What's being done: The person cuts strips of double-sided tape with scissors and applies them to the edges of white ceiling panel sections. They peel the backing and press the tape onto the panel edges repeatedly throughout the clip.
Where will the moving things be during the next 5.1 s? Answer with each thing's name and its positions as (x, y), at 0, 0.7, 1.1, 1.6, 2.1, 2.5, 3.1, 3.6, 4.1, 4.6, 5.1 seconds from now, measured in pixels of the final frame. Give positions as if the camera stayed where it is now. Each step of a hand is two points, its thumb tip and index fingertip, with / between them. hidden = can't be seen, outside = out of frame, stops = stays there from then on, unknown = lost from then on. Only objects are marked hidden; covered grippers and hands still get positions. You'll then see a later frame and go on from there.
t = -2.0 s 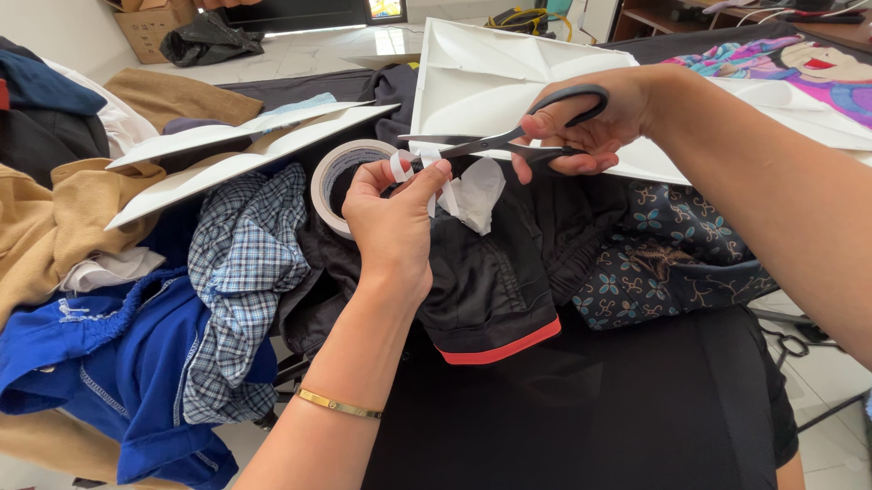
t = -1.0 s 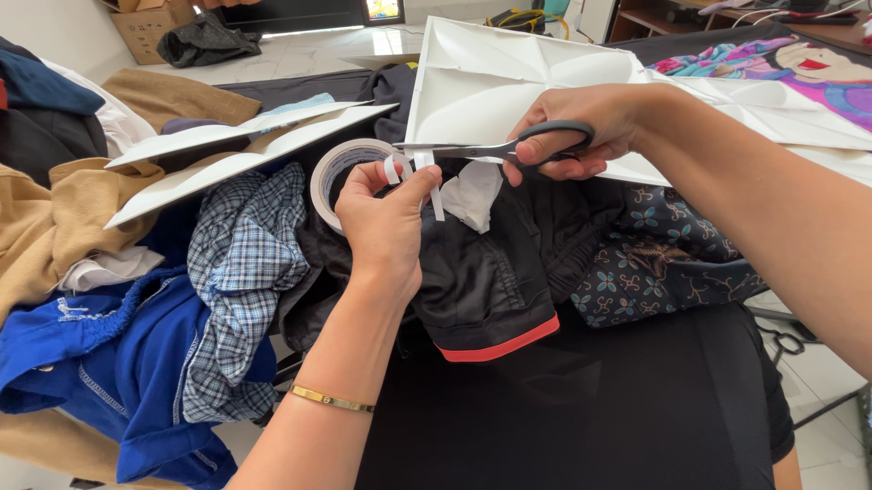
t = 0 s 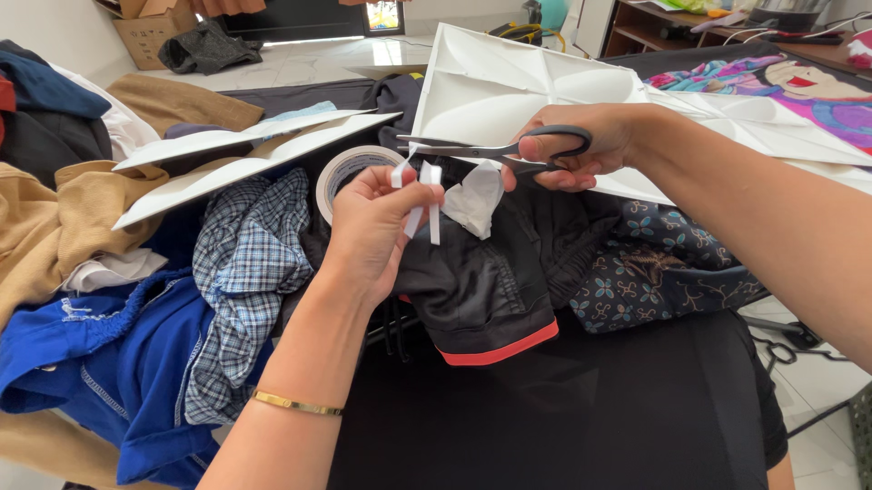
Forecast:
black-handled scissors: (496, 151) (500, 159) (507, 117) (527, 68) (341, 124) (367, 131) stops
white tape strip: (435, 211) (426, 227) (423, 204) (428, 158) (339, 183) (355, 168) (475, 226) (654, 89) (632, 97) (568, 131) (559, 136)
white tape strip: (402, 167) (403, 173) (391, 146) (376, 89) (275, 121) (278, 100) (421, 127) (333, 48) (459, 64) (521, 118) (529, 115)
white tape strip: (416, 214) (408, 224) (406, 204) (405, 167) (319, 180) (325, 163) (431, 223) (403, 123) (475, 167) (556, 217) (559, 217)
left hand: (432, 191)/(409, 177) (429, 205)/(410, 188) (423, 182)/(399, 161) (426, 134)/(388, 111) (333, 161)/(295, 138) (333, 146)/(300, 118) (463, 201)/(438, 149) (419, 96)/(361, 68) (530, 143)/(481, 89) (563, 200)/(540, 148) (563, 201)/(542, 149)
right hand: (525, 149)/(518, 189) (530, 160)/(523, 191) (505, 152)/(513, 146) (519, 109)/(533, 75) (365, 132)/(370, 128) (365, 90)/(375, 117) (504, 181)/(505, 194) (713, 107)/(692, 95) (684, 64)/(666, 80) (575, 95)/(576, 111) (563, 103)/(562, 115)

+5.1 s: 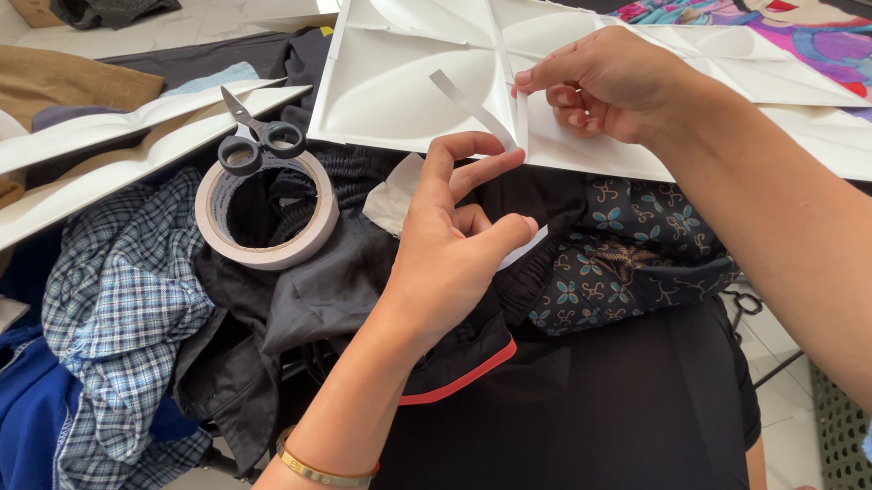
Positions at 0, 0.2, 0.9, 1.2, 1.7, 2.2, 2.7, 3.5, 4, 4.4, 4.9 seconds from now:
white tape strip: (474, 109) (464, 109) (461, 108) (488, 111) (485, 120) (480, 122) (481, 124) (525, 147) (597, 151) (769, 84) (720, 117)
white tape strip: (523, 248) (516, 249) (513, 248) (530, 252) (528, 254) (520, 255) (514, 254) (490, 278) (499, 297) (493, 251) (527, 232)
left hand: (527, 228)/(497, 153) (523, 222)/(490, 149) (521, 220)/(487, 146) (538, 229)/(509, 154) (536, 228)/(506, 162) (530, 224)/(503, 160) (528, 213)/(501, 161) (521, 219)/(517, 190) (536, 200)/(561, 195) (501, 155)/(523, 175) (528, 143)/(569, 174)
right hand: (524, 80)/(523, 94) (531, 67)/(528, 87) (525, 83)/(528, 99) (521, 89)/(526, 103) (516, 104)/(523, 111) (510, 124)/(513, 116) (508, 130)/(533, 74) (541, 87)/(530, 109) (652, 109)/(648, 114) (811, 86)/(792, 90) (764, 156)/(739, 142)

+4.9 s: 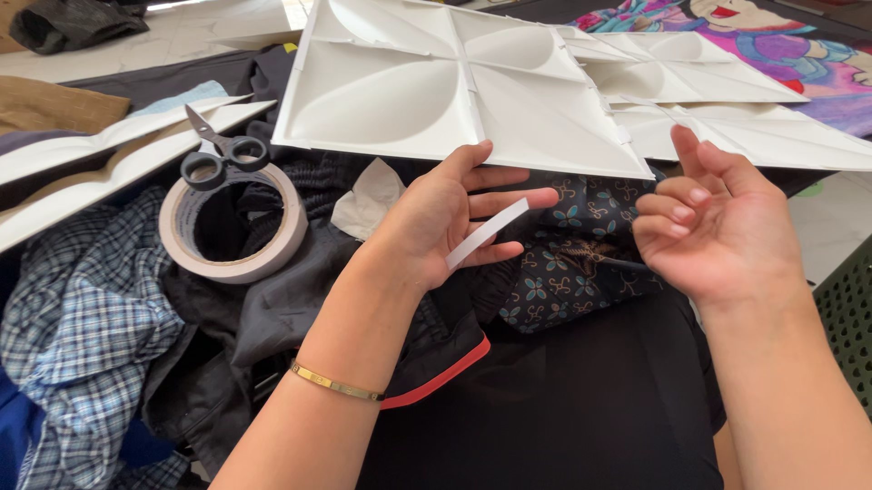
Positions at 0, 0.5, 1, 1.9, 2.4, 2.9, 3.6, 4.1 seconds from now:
white tape strip: (661, 114) (569, 142) (556, 162) (547, 166) (540, 161) (538, 161) (547, 168) (549, 171)
white tape strip: (488, 231) (486, 248) (506, 248) (513, 244) (507, 244) (508, 242) (514, 242) (516, 243)
left hand: (482, 145)/(525, 174) (480, 178)/(517, 176) (507, 178)/(536, 179) (513, 166)/(542, 179) (509, 172)/(536, 178) (504, 167)/(534, 176) (510, 163)/(541, 182) (509, 166)/(539, 184)
right hand: (702, 148)/(680, 136) (636, 168)/(600, 161) (622, 177)/(590, 169) (617, 186)/(587, 174) (610, 177)/(578, 163) (606, 179)/(573, 168) (614, 170)/(583, 181) (604, 174)/(595, 173)

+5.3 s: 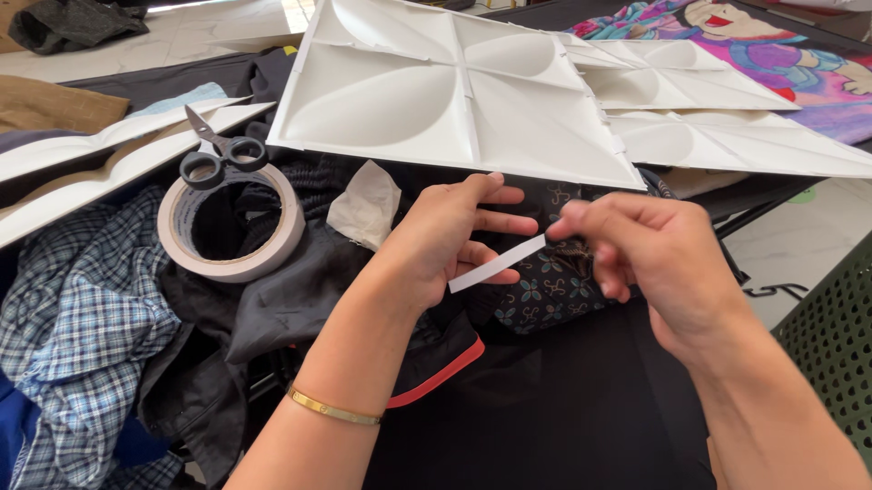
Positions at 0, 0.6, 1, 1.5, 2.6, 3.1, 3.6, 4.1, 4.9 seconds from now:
white embossed ceiling panel: (461, 67) (461, 67) (461, 67) (454, 65) (457, 62) (454, 66) (452, 71) (456, 69) (429, 95)
white tape strip: (497, 263) (506, 192) (458, 131) (426, 142) (433, 156) (440, 186) (453, 188) (459, 195) hidden
left hand: (493, 180)/(516, 200) (410, 169)/(440, 174) (407, 164)/(429, 171) (403, 164)/(422, 170) (395, 148)/(420, 166) (406, 175)/(435, 184) (410, 182)/(441, 189) (421, 184)/(462, 199) (272, 255)/(252, 250)
right hand: (581, 213)/(565, 235) (574, 184)/(578, 205) (513, 131)/(509, 146) (478, 143)/(473, 156) (466, 150)/(477, 172) (469, 181)/(491, 195) (519, 166)/(547, 158) (486, 251)/(495, 174) (239, 221)/(236, 200)

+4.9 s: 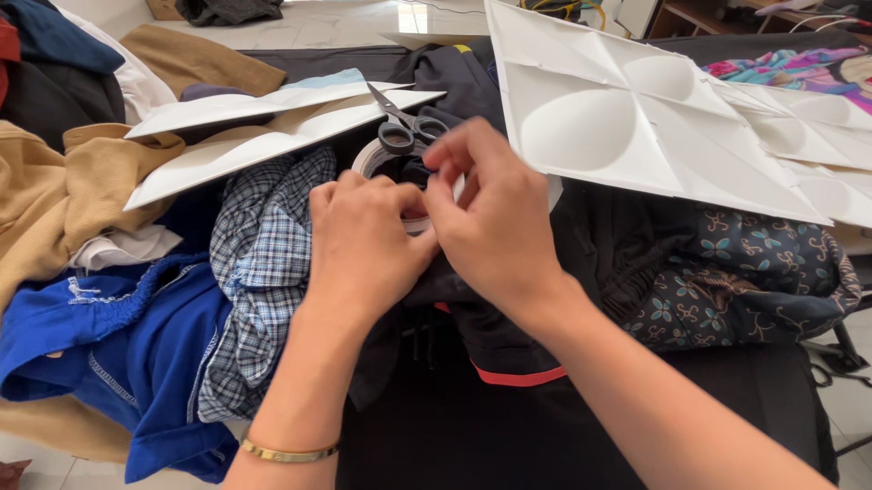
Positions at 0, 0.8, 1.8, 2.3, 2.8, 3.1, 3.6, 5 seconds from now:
black-handled scissors: (405, 122) (365, 110) (421, 167) (498, 154) (477, 151) (484, 159) (530, 144) (532, 122)
roll of double-sided tape: (406, 180) (389, 195) (330, 224) (349, 217) (357, 240) (373, 236) (401, 193) (413, 186)
left hand: (440, 214)/(422, 207) (442, 237)/(425, 217) (328, 195)/(326, 223) (360, 217)/(346, 234) (372, 246)/(354, 247) (380, 243)/(364, 234) (419, 218)/(386, 190) (430, 205)/(400, 174)
right hand: (436, 178)/(439, 160) (360, 133)/(391, 105) (416, 197)/(397, 199) (419, 208)/(451, 176) (397, 222)/(432, 181) (400, 238)/(443, 191) (432, 208)/(488, 158) (444, 190)/(494, 142)

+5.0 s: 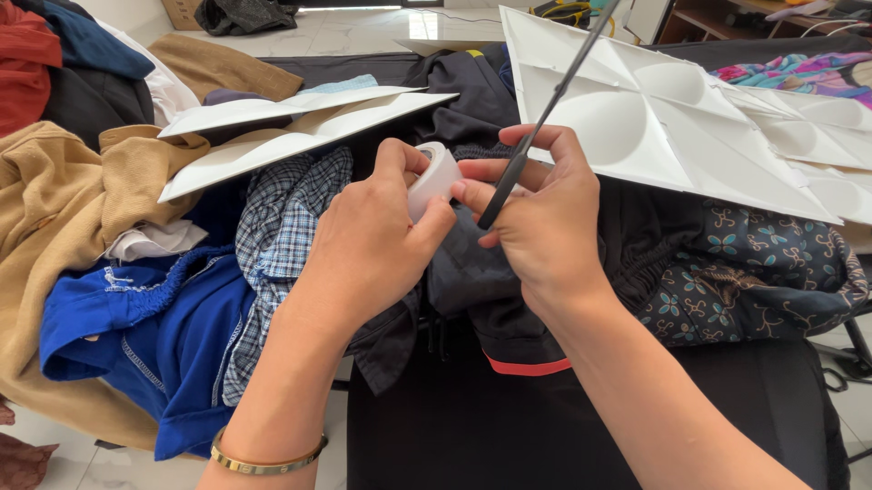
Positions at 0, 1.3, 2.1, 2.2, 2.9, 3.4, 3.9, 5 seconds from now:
black-handled scissors: (542, 120) (545, 96) (543, 91) (540, 94) (466, 186) (458, 180) (458, 179) (469, 177)
roll of double-sided tape: (428, 182) (424, 188) (412, 186) (405, 185) (398, 201) (402, 207) (401, 208) (403, 186)
left hand: (445, 198)/(417, 170) (440, 170)/(427, 163) (432, 160)/(421, 160) (428, 153)/(419, 153) (397, 122)/(391, 124) (406, 134)/(400, 133) (408, 136)/(401, 136) (415, 141)/(399, 129)
right hand: (459, 185)/(506, 139) (464, 153)/(508, 114) (457, 143)/(499, 112) (454, 147)/(493, 113) (455, 241)/(455, 224) (449, 233)/(447, 234) (451, 229)/(448, 234) (449, 233)/(457, 228)

